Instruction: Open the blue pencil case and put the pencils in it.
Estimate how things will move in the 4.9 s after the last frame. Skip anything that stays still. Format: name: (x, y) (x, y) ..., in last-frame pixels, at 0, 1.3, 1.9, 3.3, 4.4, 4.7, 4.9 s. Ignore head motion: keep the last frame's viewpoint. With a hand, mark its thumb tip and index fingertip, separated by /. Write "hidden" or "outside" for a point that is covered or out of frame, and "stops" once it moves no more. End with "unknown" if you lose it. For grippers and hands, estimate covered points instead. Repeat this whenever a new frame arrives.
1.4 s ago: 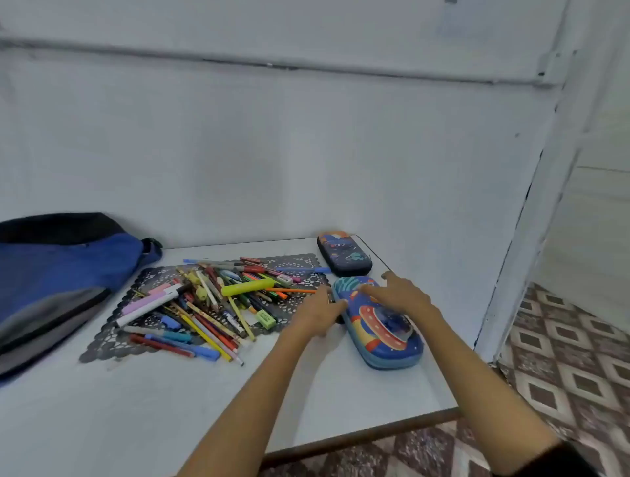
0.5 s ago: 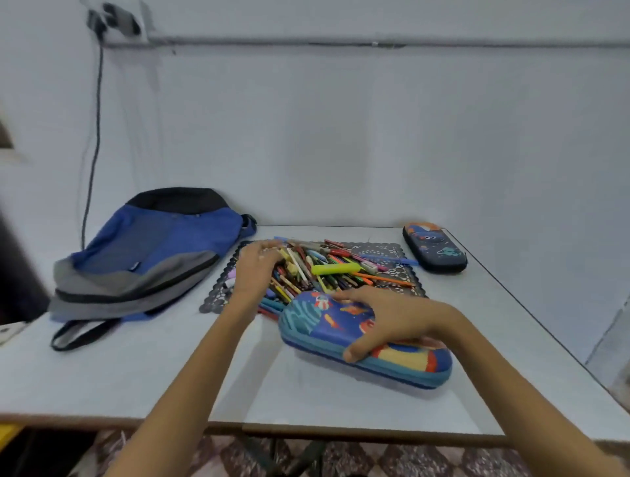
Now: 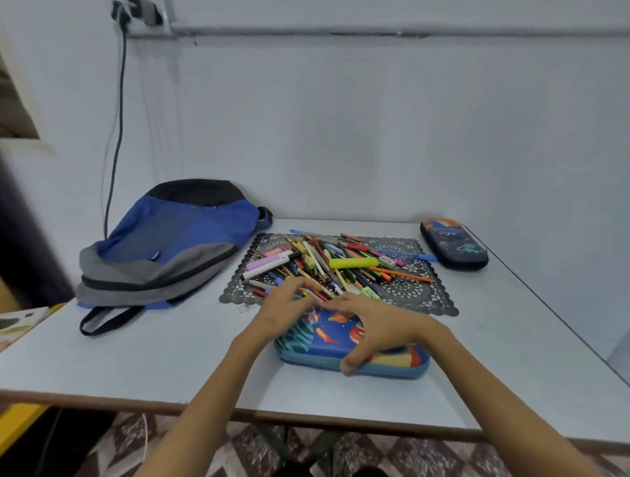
left hand: (314, 297)/(321, 292) (335, 299)/(331, 305) (336, 300)/(329, 313) (383, 374)/(361, 376) (295, 302)/(288, 300) (307, 296)/(312, 284) (354, 354)/(361, 305)
right hand: (338, 366)/(317, 299) (406, 314)/(399, 316) (424, 384)/(422, 382) (393, 377)/(372, 314) (396, 377)/(372, 315) (401, 374)/(375, 311) (401, 333)/(386, 286)

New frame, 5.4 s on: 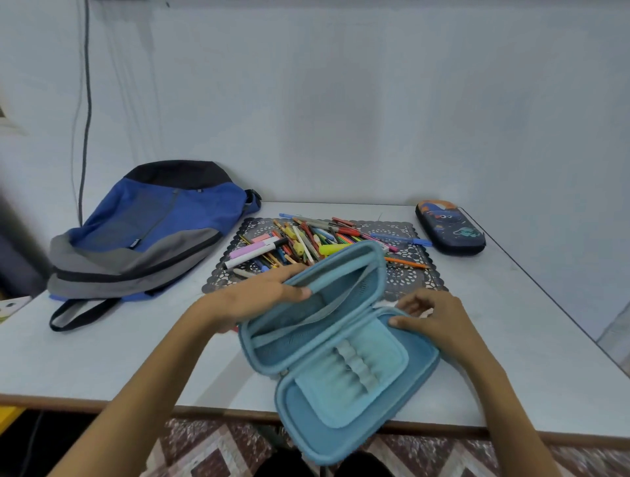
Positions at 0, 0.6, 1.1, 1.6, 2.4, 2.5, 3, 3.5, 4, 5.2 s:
blue space-print pencil case: (337, 349) (342, 375) (339, 366) (339, 370) (329, 370) stops
red pencil: hidden hidden hidden (226, 331) (288, 328) (282, 333) (269, 340) hidden hidden hidden
left hand: (313, 296)/(324, 271) (282, 312)/(280, 338) (225, 303)/(229, 302) (238, 307)/(240, 302) (272, 316)/(276, 297) (268, 312)/(274, 300) (275, 307)/(272, 307) (269, 311)/(270, 307) stops
right hand: (388, 326)/(395, 311) (357, 309)/(357, 301) (350, 302)/(350, 293) (350, 299)/(351, 292) (297, 286)/(310, 277) (290, 290)/(304, 281) (272, 306)/(278, 317) (268, 337)/(277, 322) (314, 275)/(307, 276) (309, 247)/(312, 242)

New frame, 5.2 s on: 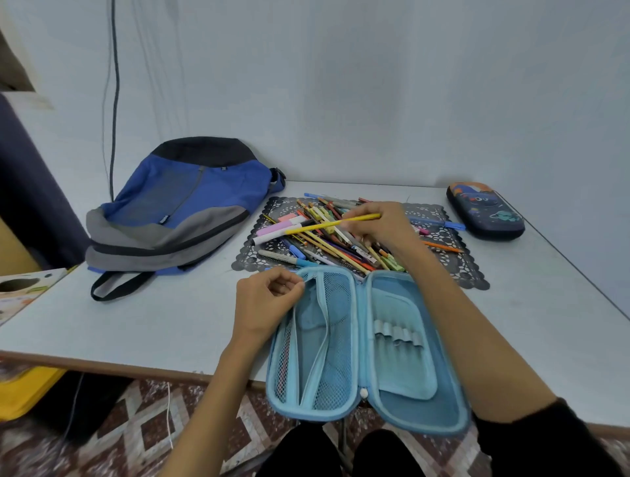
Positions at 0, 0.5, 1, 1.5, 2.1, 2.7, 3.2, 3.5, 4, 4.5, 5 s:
plain yellow pencil: (332, 223) (336, 291) (311, 292) (299, 336) (291, 344) stops
pale lilac pencil: hidden hidden hidden hidden hidden (315, 209) (318, 311) (302, 334) (301, 325) stops
right hand: (342, 226)/(345, 221) (346, 276)/(345, 275) (315, 279)/(319, 257) (301, 311)/(306, 292) (350, 256)/(344, 261) (334, 232)/(339, 227) (327, 290)/(321, 284) (305, 319)/(296, 306) (300, 304)/(304, 293) (313, 251)/(328, 262) (328, 230)/(329, 232)

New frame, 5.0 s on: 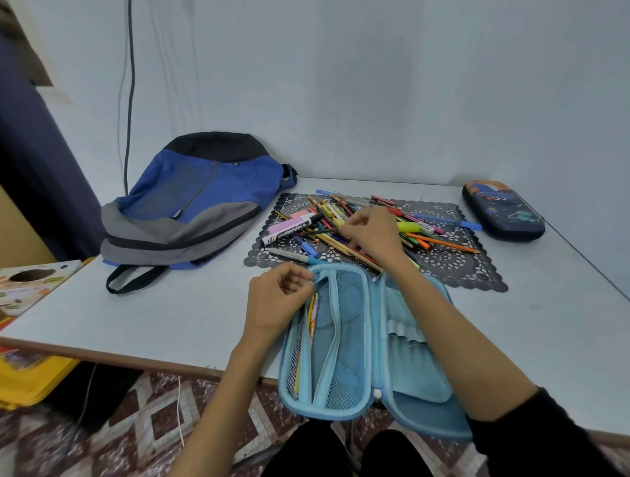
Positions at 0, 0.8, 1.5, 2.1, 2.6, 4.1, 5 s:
dark striped pencil: (323, 231) (315, 300) (310, 312) hidden hidden hidden hidden
golden yellow pencil: hidden hidden hidden (322, 237) (343, 246) (312, 319) (312, 319)
left hand: (309, 288)/(313, 280) (308, 282)/(304, 260) (310, 282)/(304, 261) (308, 284)/(307, 269) (308, 284)/(308, 270) (307, 284)/(308, 271) (307, 285)/(308, 276)
right hand: (342, 228)/(343, 230) (321, 278)/(322, 270) (322, 285)/(318, 267) (344, 245)/(345, 251) (364, 191)/(369, 180) (331, 244)/(315, 231) (320, 246)/(323, 249)

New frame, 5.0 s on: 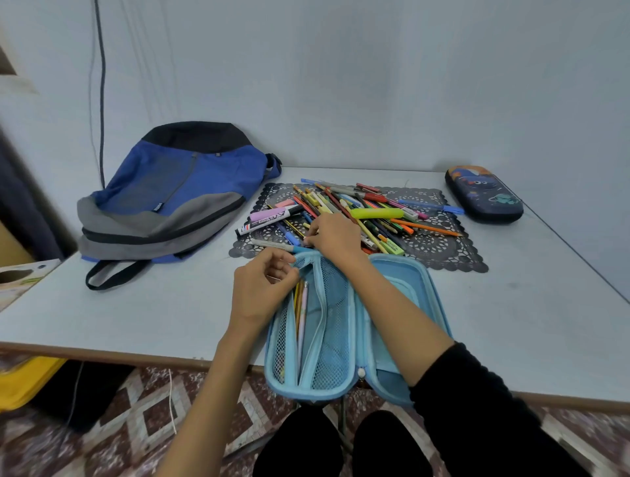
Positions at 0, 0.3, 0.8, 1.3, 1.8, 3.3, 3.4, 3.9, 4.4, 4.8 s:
yellow and black striped pencil: (294, 230) (297, 230) (307, 208) (315, 271) (301, 326) stops
yellow patterned pencil with white cap: hidden hidden hidden hidden hidden (337, 227) (342, 217) (337, 232) (317, 300) (314, 313)
right hand: (306, 234)/(310, 237) (304, 234)/(316, 240) (331, 196)/(334, 196) (332, 217)/(332, 216) (305, 281)/(305, 271) (357, 230)/(359, 228) (363, 210)/(366, 205) (354, 194)/(355, 181) (314, 267)/(318, 256) (313, 269)/(317, 267)

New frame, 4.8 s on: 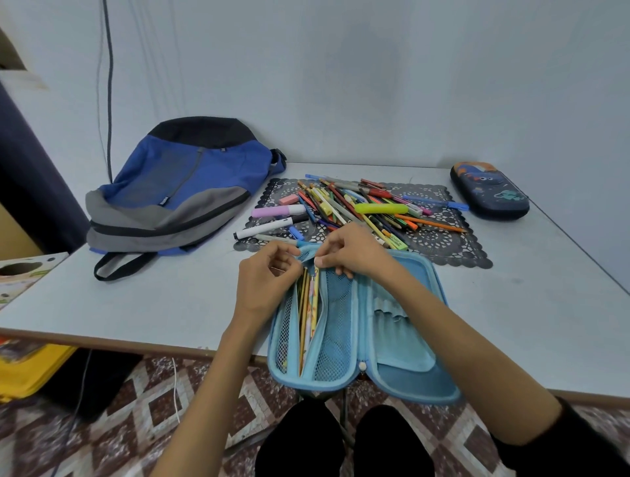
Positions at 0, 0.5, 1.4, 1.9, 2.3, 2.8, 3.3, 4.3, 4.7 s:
yellow patterned pencil with white cap: (316, 305) (320, 318) (342, 321) stops
yellow patterned pencil with white cap: hidden hidden hidden hidden hidden hidden hidden (378, 231) (321, 234)
left hand: (297, 265)/(300, 255) (298, 265)/(302, 256) (322, 280)/(323, 271) (323, 279)/(327, 273) (322, 289)/(322, 277) (321, 286)/(327, 287) (303, 270)/(312, 260) stops
right hand: (316, 262)/(320, 261) (318, 265)/(323, 262) (323, 254)/(321, 247) (323, 255)/(322, 245) (323, 255)/(323, 244) (321, 257)/(323, 246) (382, 220)/(377, 226) (369, 228)/(365, 211) (320, 237)/(335, 166)

